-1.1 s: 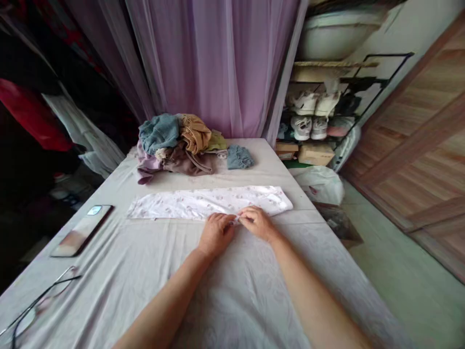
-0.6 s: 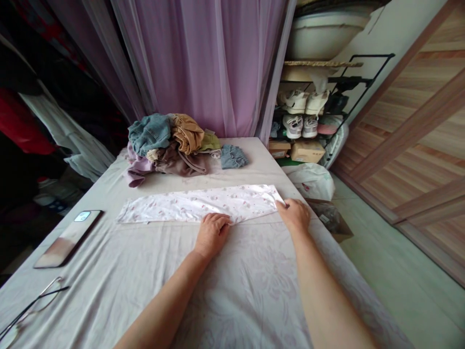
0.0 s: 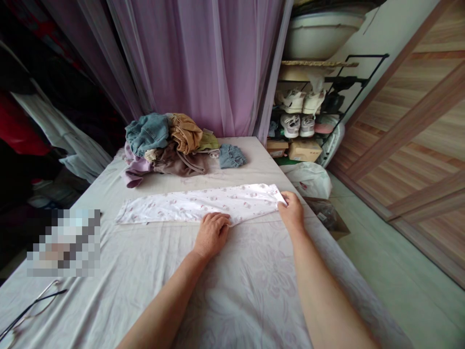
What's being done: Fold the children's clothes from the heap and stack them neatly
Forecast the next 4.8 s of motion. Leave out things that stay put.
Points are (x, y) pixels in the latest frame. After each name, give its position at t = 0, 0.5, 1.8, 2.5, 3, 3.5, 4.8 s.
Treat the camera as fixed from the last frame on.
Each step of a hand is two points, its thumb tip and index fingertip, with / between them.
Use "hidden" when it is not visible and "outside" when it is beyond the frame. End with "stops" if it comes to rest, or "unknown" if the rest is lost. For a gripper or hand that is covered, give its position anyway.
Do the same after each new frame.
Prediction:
left hand: (227, 226)/(231, 226) (220, 216)/(223, 215) (208, 218)/(208, 218) (161, 212)/(163, 208) (129, 210)/(125, 211) (129, 210)/(129, 210) (153, 208)/(156, 200)
right hand: (281, 203)/(279, 194) (258, 203)/(252, 200) (212, 207)/(212, 196) (248, 201)/(248, 191) (249, 200)/(248, 192) (256, 199)/(252, 197) (256, 199)/(251, 196)

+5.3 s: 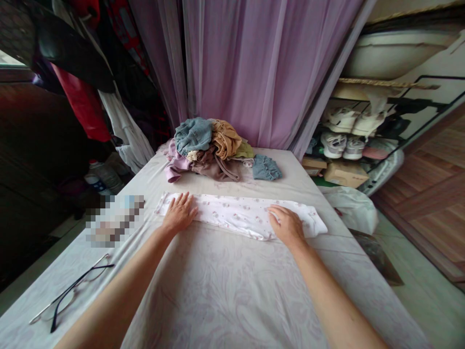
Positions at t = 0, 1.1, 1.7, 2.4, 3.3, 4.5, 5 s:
left hand: (195, 209)/(192, 197) (201, 216)/(202, 209) (200, 222)/(198, 216) (205, 225)/(203, 213) (208, 230)/(208, 215) (177, 212)/(177, 204) (173, 212)/(176, 204)
right hand: (271, 214)/(265, 210) (243, 234)/(241, 237) (242, 234)/(241, 237) (235, 206)/(230, 206) (203, 198)/(207, 197) (192, 210)/(190, 199) (184, 212)/(184, 201)

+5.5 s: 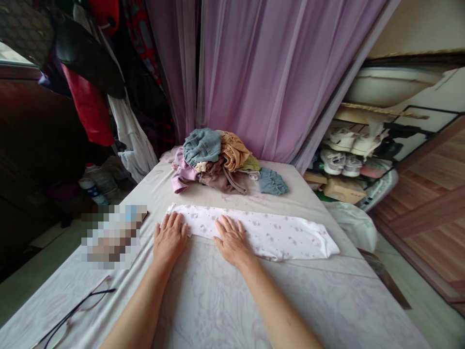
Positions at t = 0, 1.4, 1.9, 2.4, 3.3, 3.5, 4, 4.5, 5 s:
left hand: (186, 224)/(182, 216) (188, 223)/(195, 211) (192, 218)/(191, 208) (192, 219)/(188, 209) (244, 248)/(246, 235) (271, 264)/(273, 252) (273, 248)/(273, 246) (275, 246)/(273, 249) (274, 253)/(275, 250)
right hand: (214, 237)/(215, 222) (225, 249)/(219, 239) (225, 249)/(219, 239) (249, 232)/(241, 227) (305, 251)/(299, 251) (304, 251)/(300, 252) (303, 249)/(299, 251) (300, 248)/(295, 249) (303, 251)/(298, 253)

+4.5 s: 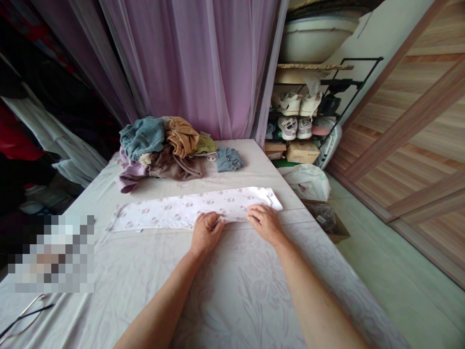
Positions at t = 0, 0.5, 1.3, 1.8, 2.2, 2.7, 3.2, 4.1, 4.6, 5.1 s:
left hand: (223, 220)/(223, 223) (224, 226)/(226, 223) (246, 234)/(244, 217) stops
right hand: (249, 215)/(246, 217) (251, 217)/(248, 220) (260, 195)/(256, 192) (251, 194)/(247, 195) (246, 189)/(245, 187) (239, 193)/(240, 192) (238, 186)/(239, 188) (226, 187)/(226, 189) (252, 188)/(253, 188) (262, 184)/(259, 185)

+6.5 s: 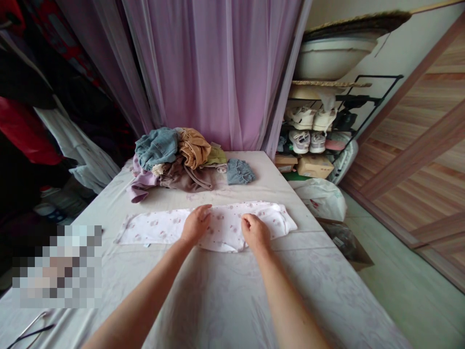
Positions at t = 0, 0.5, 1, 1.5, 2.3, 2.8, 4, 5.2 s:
left hand: (209, 216)/(212, 208) (205, 213)/(206, 213) (206, 209)/(203, 209) (207, 206)/(206, 208) (185, 209)/(186, 210) (182, 211)/(181, 212) (183, 205)/(181, 208) (206, 212)/(205, 209)
right hand: (244, 221)/(240, 221) (225, 234)/(228, 242) stops

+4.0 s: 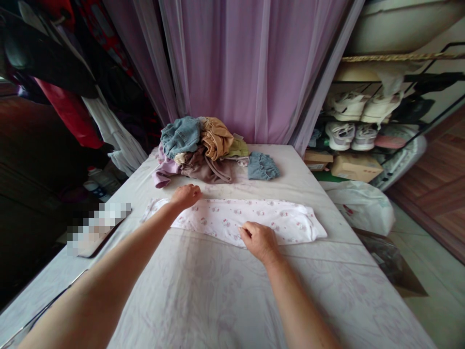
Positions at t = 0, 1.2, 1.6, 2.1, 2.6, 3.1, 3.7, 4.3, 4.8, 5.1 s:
white patterned children's pants: (232, 219) (232, 219) (232, 220) (231, 220) (230, 220) (225, 220) (222, 221) (219, 221) (224, 221) (224, 221)
left hand: (201, 194)/(199, 197) (223, 204)/(222, 201) (221, 217)/(227, 216) (224, 220)/(224, 205) (179, 202)/(177, 201) (166, 224)/(167, 226) (176, 220)/(175, 215) (195, 217)/(200, 208) (187, 214)/(186, 200) (189, 217)/(186, 200)
right hand: (242, 228)/(244, 235) (242, 227)/(243, 235) (261, 217)/(257, 206) (256, 220)/(252, 215) (256, 219)/(252, 213) (262, 232)/(259, 236) (249, 224)/(248, 225) (226, 209)/(224, 199) (264, 202)/(265, 195) (273, 202)/(282, 201)

